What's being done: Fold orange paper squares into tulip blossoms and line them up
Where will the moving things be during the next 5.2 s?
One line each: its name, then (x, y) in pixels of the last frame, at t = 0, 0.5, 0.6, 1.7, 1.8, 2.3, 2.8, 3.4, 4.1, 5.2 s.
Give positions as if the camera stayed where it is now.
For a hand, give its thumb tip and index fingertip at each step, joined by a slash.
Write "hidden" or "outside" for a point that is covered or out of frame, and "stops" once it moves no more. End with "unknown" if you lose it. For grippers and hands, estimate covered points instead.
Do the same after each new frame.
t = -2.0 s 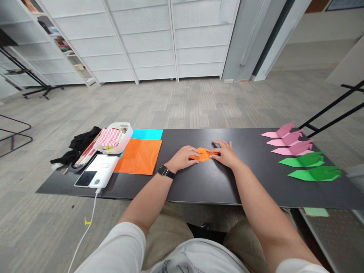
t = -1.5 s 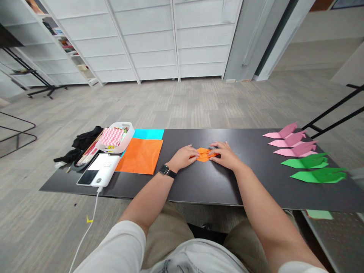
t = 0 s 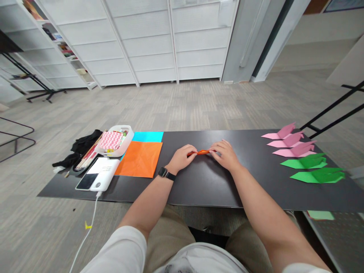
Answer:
folded orange origami paper: (203, 152) (203, 163) (204, 163) (203, 176) (203, 176) (202, 173) (202, 173) (201, 172) (204, 172) (199, 173)
left hand: (195, 154)/(197, 154) (196, 158)/(196, 161) (196, 158)/(195, 161) (202, 186)/(204, 177) (202, 185)/(204, 177) (199, 181)/(202, 180) (194, 179)/(201, 177) (198, 184)/(201, 184) (199, 184)/(203, 184) (195, 190)/(201, 183)
right hand: (210, 151)/(208, 152) (210, 157)/(210, 159) (210, 157)/(210, 160) (211, 183)/(204, 178) (210, 183)/(205, 180) (209, 180)/(208, 180) (208, 177)/(209, 179) (205, 175)/(209, 175) (216, 173)/(216, 170) (208, 176)/(204, 172)

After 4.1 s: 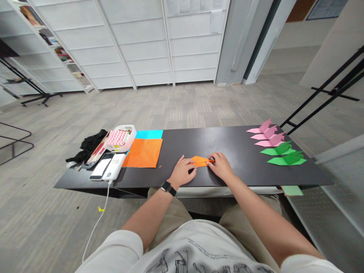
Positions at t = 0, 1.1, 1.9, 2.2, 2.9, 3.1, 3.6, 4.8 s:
left hand: (195, 170)/(198, 169) (191, 173)/(196, 168) (202, 175)/(202, 168) (194, 164)/(196, 162) (194, 162)/(200, 161) (201, 167)/(201, 160) (199, 165)/(200, 164) (196, 164)/(200, 164)
right hand: (208, 162)/(209, 159) (202, 164)/(199, 162) (208, 166)/(203, 163) (205, 171)/(195, 167) (204, 164)/(201, 163) (204, 162)/(202, 163) (203, 163)/(202, 165) (205, 162)/(204, 162)

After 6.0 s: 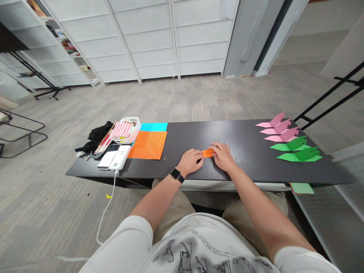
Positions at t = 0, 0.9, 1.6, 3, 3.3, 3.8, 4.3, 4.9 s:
left hand: (203, 159)/(205, 159) (200, 162)/(204, 159) (202, 161)/(204, 155) (202, 152)/(203, 153) stops
right hand: (215, 154)/(208, 149) (208, 157)/(205, 157) (208, 157)/(206, 158) (207, 151)/(204, 150) (207, 151)/(205, 151) stops

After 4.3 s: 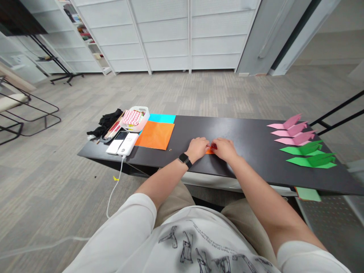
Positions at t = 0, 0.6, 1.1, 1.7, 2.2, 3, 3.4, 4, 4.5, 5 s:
folded orange origami paper: (210, 150) (210, 150) (212, 134) (206, 130) (207, 130) (207, 130) (208, 130) (210, 132) (211, 131) (212, 134)
left hand: (207, 147)/(208, 148) (209, 148)/(210, 146) (203, 136)/(205, 136) (209, 133)/(206, 130) (211, 134)/(208, 130) (210, 134)/(209, 130) (212, 134)/(210, 131) (212, 135)/(211, 132) (214, 135)/(213, 135) (212, 135)/(207, 138)
right hand: (214, 148)/(213, 147) (215, 149)/(213, 148) (230, 137)/(232, 129) (211, 138)/(212, 133) (212, 137)/(210, 133) (214, 136)/(210, 133) (214, 136)/(212, 132) stops

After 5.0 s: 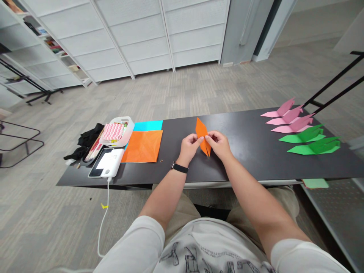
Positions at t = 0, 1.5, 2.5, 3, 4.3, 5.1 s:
folded orange origami paper: (202, 137) (203, 148) stops
left hand: (203, 138)/(199, 142) (202, 146)/(203, 146) (201, 146)/(204, 145) (202, 145)/(202, 143) (201, 152)/(203, 150) (200, 149)/(201, 150)
right hand: (205, 137)/(205, 137) (206, 143)/(205, 146) (205, 144)/(202, 139) (205, 144)/(202, 138) (211, 146)/(204, 142) (207, 148)/(205, 147)

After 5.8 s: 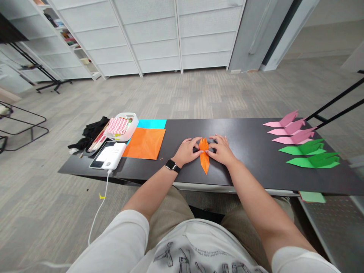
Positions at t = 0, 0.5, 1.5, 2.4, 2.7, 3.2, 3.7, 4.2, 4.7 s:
folded orange origami paper: (204, 155) (204, 154) (204, 155) (204, 149) (207, 143) (201, 123) (201, 138) (200, 137) (199, 134)
left hand: (201, 151)/(203, 139) (201, 151)/(203, 137) (203, 152)/(203, 149) (202, 147)/(202, 148) (201, 147)/(204, 142) (198, 127)/(197, 123) (196, 131)/(197, 131) stops
right hand: (207, 151)/(208, 151) (207, 152)/(208, 150) (207, 151)/(206, 147) (210, 149)/(204, 144) (211, 143)/(207, 141) (207, 126)/(205, 121) (204, 130)/(203, 130) (201, 132)/(201, 128) (202, 132)/(201, 131)

